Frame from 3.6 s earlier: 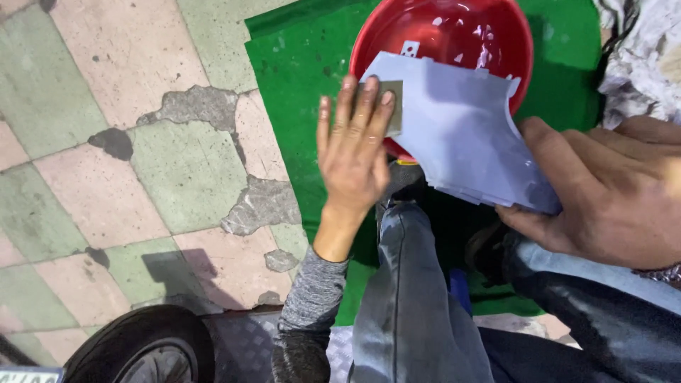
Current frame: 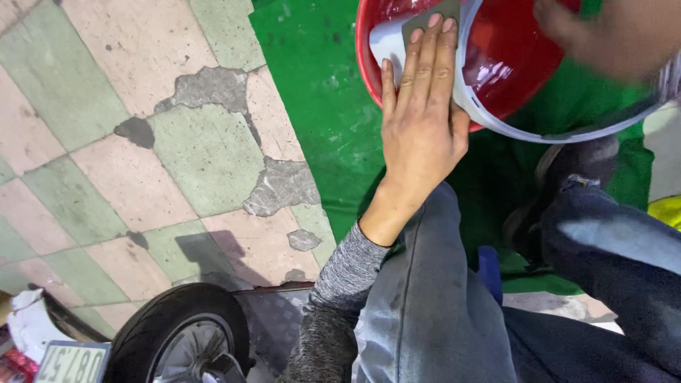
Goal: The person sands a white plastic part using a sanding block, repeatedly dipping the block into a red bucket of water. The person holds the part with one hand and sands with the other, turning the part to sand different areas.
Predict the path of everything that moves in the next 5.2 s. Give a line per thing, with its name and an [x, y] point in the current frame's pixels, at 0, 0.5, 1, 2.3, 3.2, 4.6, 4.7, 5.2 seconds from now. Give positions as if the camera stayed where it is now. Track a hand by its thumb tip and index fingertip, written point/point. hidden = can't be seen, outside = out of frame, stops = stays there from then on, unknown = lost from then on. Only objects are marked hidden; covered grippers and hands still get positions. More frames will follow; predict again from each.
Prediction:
pale blue-white curved plastic part: [463, 59] [487, 50] [481, 51] [448, 33] [438, 28] [475, 37] [480, 36] [486, 37]
dark grey sanding block: [431, 27] [404, 16] [424, 21] [491, 20] outside [374, 10] [418, 6] [412, 1]
left hand: [459, 109]/[448, 31] [427, 82]/[414, 6] [431, 101]/[445, 18] [470, 98]/[501, 27] [482, 67]/outside [419, 60]/[375, 7] [457, 78]/[417, 18] [447, 67]/[408, 9]
right hand: [557, 12]/outside [497, 125]/[504, 100] [478, 119]/[506, 86] [470, 93]/[514, 55] [467, 94]/[519, 40] [465, 96]/[520, 58] [464, 95]/[518, 56] [467, 97]/[522, 64]

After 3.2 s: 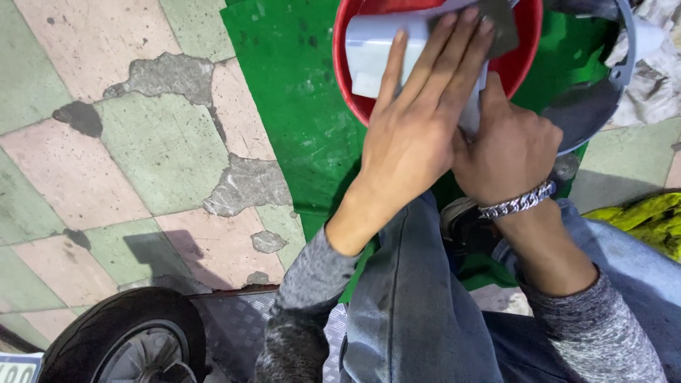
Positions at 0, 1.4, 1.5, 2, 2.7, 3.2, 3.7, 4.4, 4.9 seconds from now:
pale blue-white curved plastic part: [415, 48] [448, 60] [454, 60] [459, 61] [456, 62] [450, 58] [450, 58] [501, 82] [492, 76]
dark grey sanding block: [481, 29] [354, 24] [397, 24] [392, 19] [383, 27] [361, 34] [357, 26] [451, 41] [421, 29]
left hand: [454, 91]/[485, 28] [396, 77]/[356, 21] [431, 97]/[395, 36] [422, 87]/[388, 26] [407, 88]/[382, 30] [365, 37]/[319, 13] [358, 23]/[342, 32] [452, 40]/[431, 44] [421, 33]/[399, 43]
right hand: [439, 114]/[488, 68] [437, 115]/[488, 85] [436, 114]/[486, 83] [438, 116]/[489, 90] [434, 114]/[490, 92] [433, 116]/[486, 88] [436, 116]/[493, 91] [454, 150]/[484, 149] [474, 99]/[506, 77]

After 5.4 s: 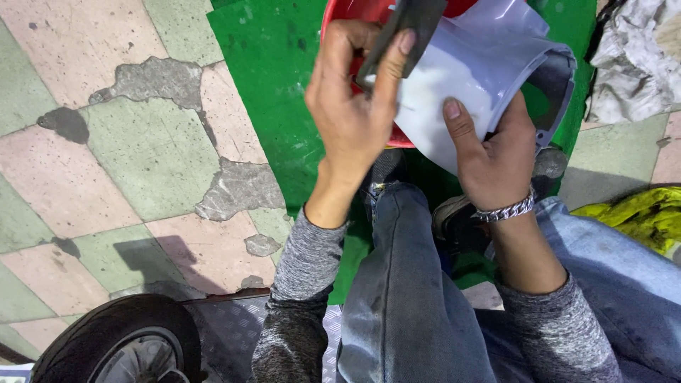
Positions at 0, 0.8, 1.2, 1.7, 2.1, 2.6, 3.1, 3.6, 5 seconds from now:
dark grey sanding block: [404, 37] [410, 38] [385, 30] [404, 34] [401, 33] [288, 23] [351, 29] [370, 34] [365, 32]
left hand: [402, 43]/[379, 52] [411, 34]/[389, 32] [393, 16]/[369, 18] [411, 26]/[384, 28] [410, 25]/[381, 37] [293, 2]/[285, 32] [376, 10]/[346, 45] [395, 21]/[364, 45] [385, 10]/[357, 29]

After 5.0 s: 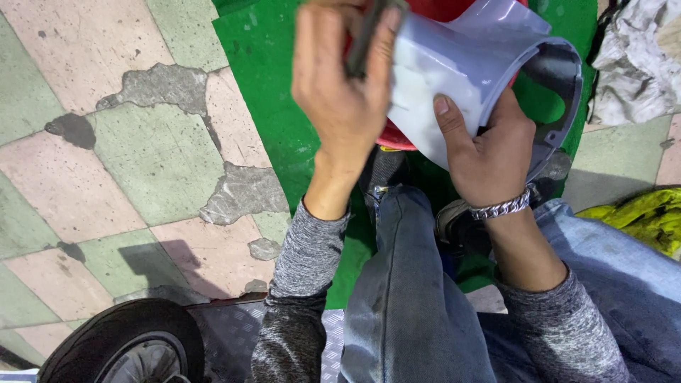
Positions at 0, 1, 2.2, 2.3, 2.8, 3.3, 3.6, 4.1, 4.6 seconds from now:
pale blue-white curved plastic part: [481, 69] [484, 68] [488, 68] [488, 71] [549, 103] [558, 123] [549, 130] [543, 125] [524, 115]
dark grey sanding block: [370, 34] [371, 28] [381, 16] [371, 29] [381, 60] [398, 64] [456, 109] [445, 87] [454, 130]
left hand: [391, 12]/[362, 31] [400, 17]/[369, 21] outside [407, 15]/[383, 14] [404, 50]/[386, 47] [424, 55]/[406, 51] [476, 103]/[460, 92] [470, 91]/[455, 76] [471, 124]/[458, 112]
right hand: [443, 103]/[470, 81] [444, 101]/[469, 86] [453, 106]/[478, 91] [451, 115]/[481, 93] [481, 171]/[507, 136] [617, 200]/[680, 86] [586, 187]/[632, 106] [556, 159]/[629, 82] [559, 132]/[621, 65]

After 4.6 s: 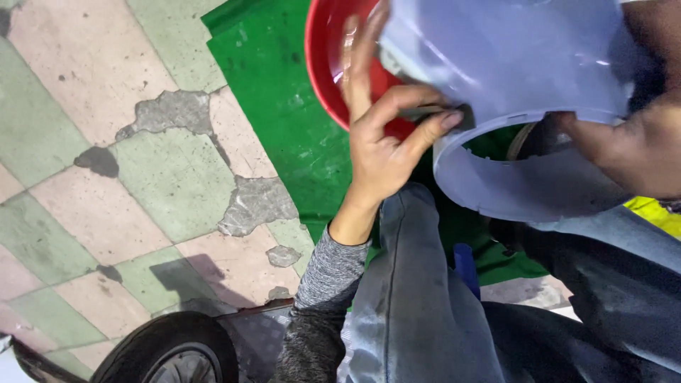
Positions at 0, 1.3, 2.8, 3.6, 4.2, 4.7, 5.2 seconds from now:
pale blue-white curved plastic part: [516, 85] [526, 79] [501, 88] [509, 83] [502, 83] [503, 84] [511, 79]
dark grey sanding block: [436, 111] [409, 63] [409, 92] [422, 101] [375, 70] [440, 130] [376, 68]
left hand: [452, 101]/[437, 91] [433, 65]/[416, 53] [425, 90]/[412, 84] [430, 90]/[413, 79] [401, 73]/[390, 63] [445, 119]/[427, 104] [391, 63]/[375, 57]
right hand: [558, 98]/[615, 13] [540, 112]/outside [496, 153]/outside [500, 140]/outside [498, 141]/outside [498, 143]/outside [501, 135]/outside

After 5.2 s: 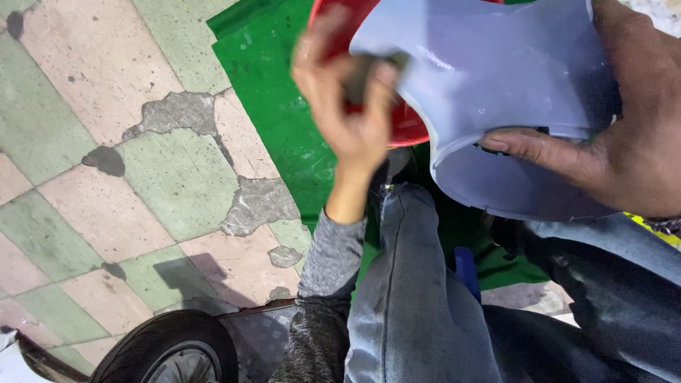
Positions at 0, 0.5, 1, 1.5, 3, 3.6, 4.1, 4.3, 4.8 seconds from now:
pale blue-white curved plastic part: [505, 87] [508, 88] [505, 88] [560, 65] [567, 206] [525, 203] [539, 223] [530, 218] [555, 181]
dark grey sanding block: [372, 77] [367, 70] [423, 103] [397, 61] [496, 137] [454, 154] [501, 215] [451, 171] [504, 200]
left hand: [387, 72]/[372, 65] [387, 67]/[378, 58] [434, 90]/[414, 77] [384, 68]/[390, 47] [473, 183]/[510, 140] [456, 210]/[498, 160] [474, 253]/[509, 204] [455, 229]/[483, 176] [471, 234]/[511, 189]
right hand: [495, 142]/outside [497, 140]/outside [500, 145]/outside [556, 97]/[553, 81] [502, 237]/[644, 145] [508, 240]/[606, 151] [496, 264]/[599, 173] [494, 257]/[610, 173] [523, 233]/[647, 145]

